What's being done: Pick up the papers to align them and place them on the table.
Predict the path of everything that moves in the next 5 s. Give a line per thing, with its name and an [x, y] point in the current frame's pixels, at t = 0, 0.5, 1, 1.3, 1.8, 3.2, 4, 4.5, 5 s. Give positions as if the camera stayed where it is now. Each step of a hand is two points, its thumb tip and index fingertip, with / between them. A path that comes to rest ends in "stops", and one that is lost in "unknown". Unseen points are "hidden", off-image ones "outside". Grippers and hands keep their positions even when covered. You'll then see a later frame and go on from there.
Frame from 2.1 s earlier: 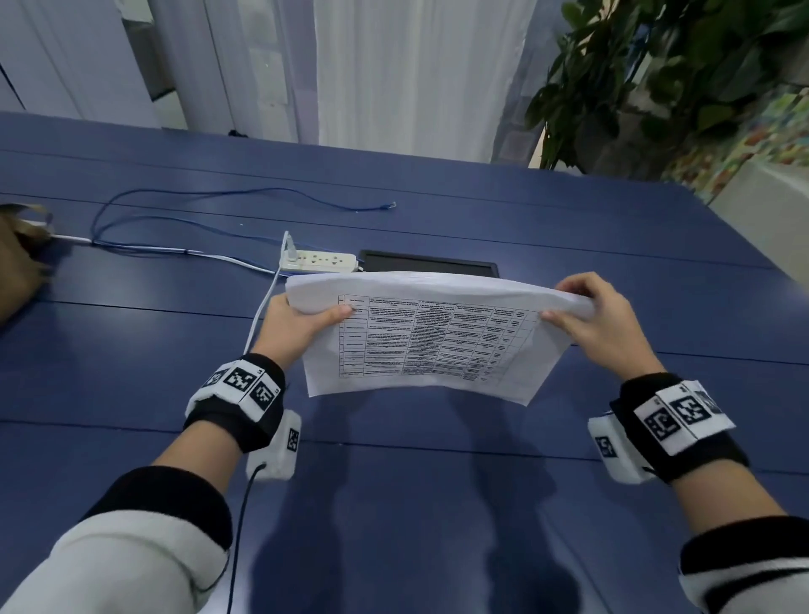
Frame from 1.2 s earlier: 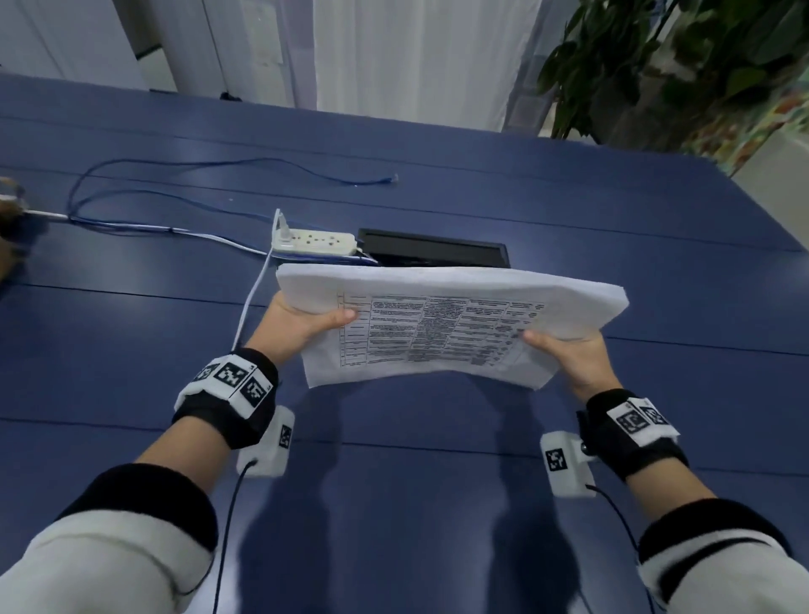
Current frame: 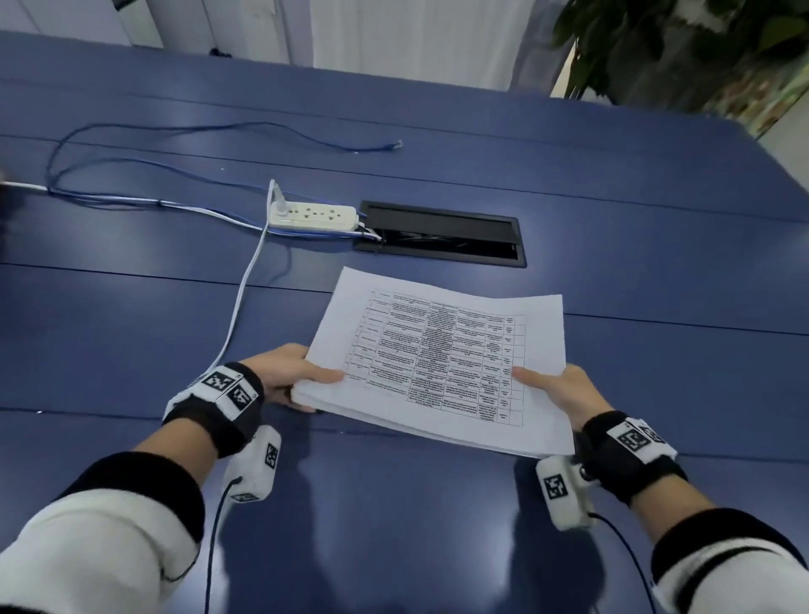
stack of printed white papers: [437, 358] [418, 359] [408, 384] [442, 407] [479, 241] [485, 288] [475, 270] [461, 339] [459, 353]
left hand: [344, 374]/[344, 371] [387, 384]/[378, 379] [358, 398]/[358, 368] [395, 404]/[393, 375] [394, 268]/[364, 223] [413, 140]/[418, 133] [424, 286]/[415, 266] [429, 323]/[392, 322] [408, 334]/[398, 337]
right hand: [513, 371]/[517, 362] [470, 410]/[480, 403] [515, 436]/[508, 421] [503, 412]/[496, 418] [562, 282]/[562, 274] [612, 205]/[626, 173] [506, 293]/[520, 271] [492, 342]/[525, 343] [489, 353]/[528, 350]

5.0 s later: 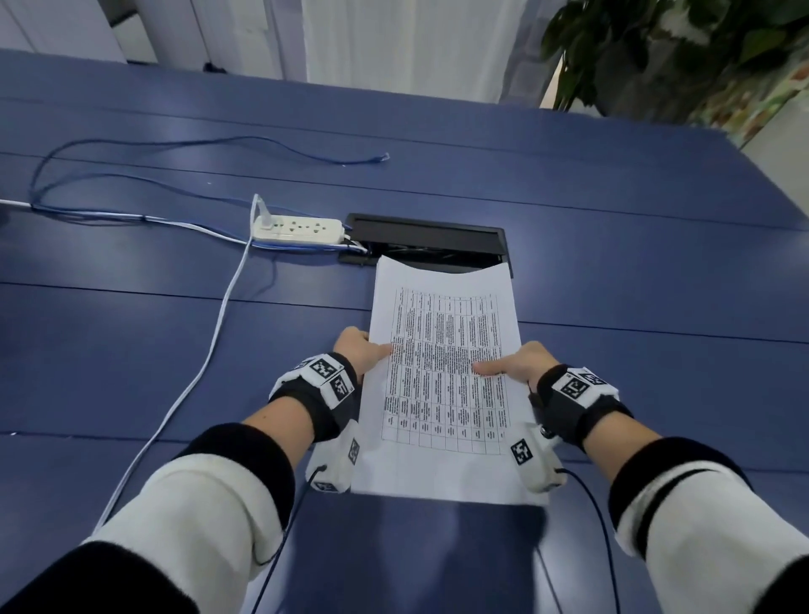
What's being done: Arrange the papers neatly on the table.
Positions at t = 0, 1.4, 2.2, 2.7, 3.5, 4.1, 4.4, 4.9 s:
left hand: [392, 347]/[383, 351] [375, 394]/[378, 412] [380, 502]/[350, 485] [369, 498]/[355, 479] [363, 440]/[373, 448] [376, 445]/[372, 432] [381, 435]/[373, 430] [393, 417]/[386, 422]
right hand: [474, 366]/[515, 361] [541, 452]/[548, 455] [543, 513]/[538, 491] [540, 502]/[538, 491] [541, 501]/[527, 437] [544, 495]/[555, 493] [564, 474]/[545, 451] [547, 464]/[545, 473]

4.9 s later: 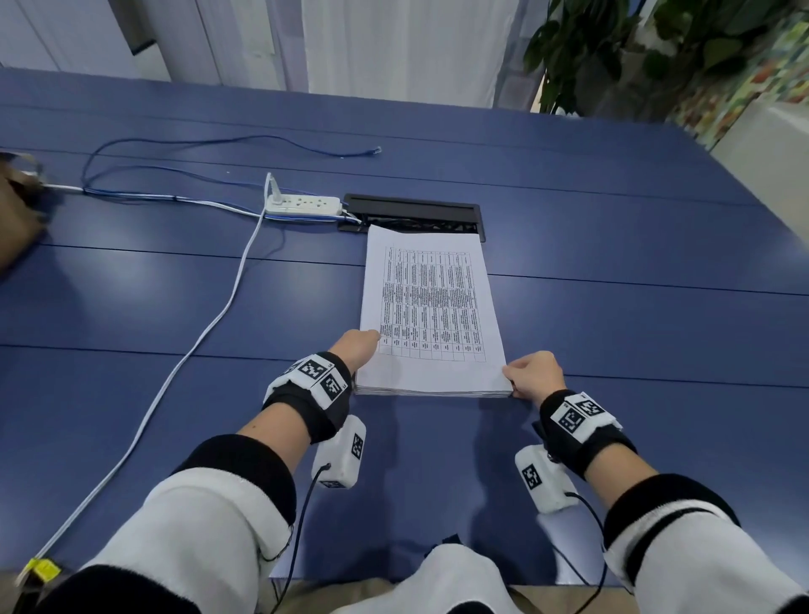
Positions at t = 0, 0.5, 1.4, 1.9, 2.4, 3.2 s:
left hand: [380, 336]/[376, 349] [370, 329]/[362, 350] [349, 330]/[347, 353] [353, 336]/[361, 368] [352, 336]/[361, 362] [352, 343]/[362, 365]
right hand: [509, 377]/[505, 382] [505, 372]/[512, 380] [522, 386]/[519, 390] [514, 386]/[505, 395] [519, 390]/[505, 394] [526, 390]/[504, 395]

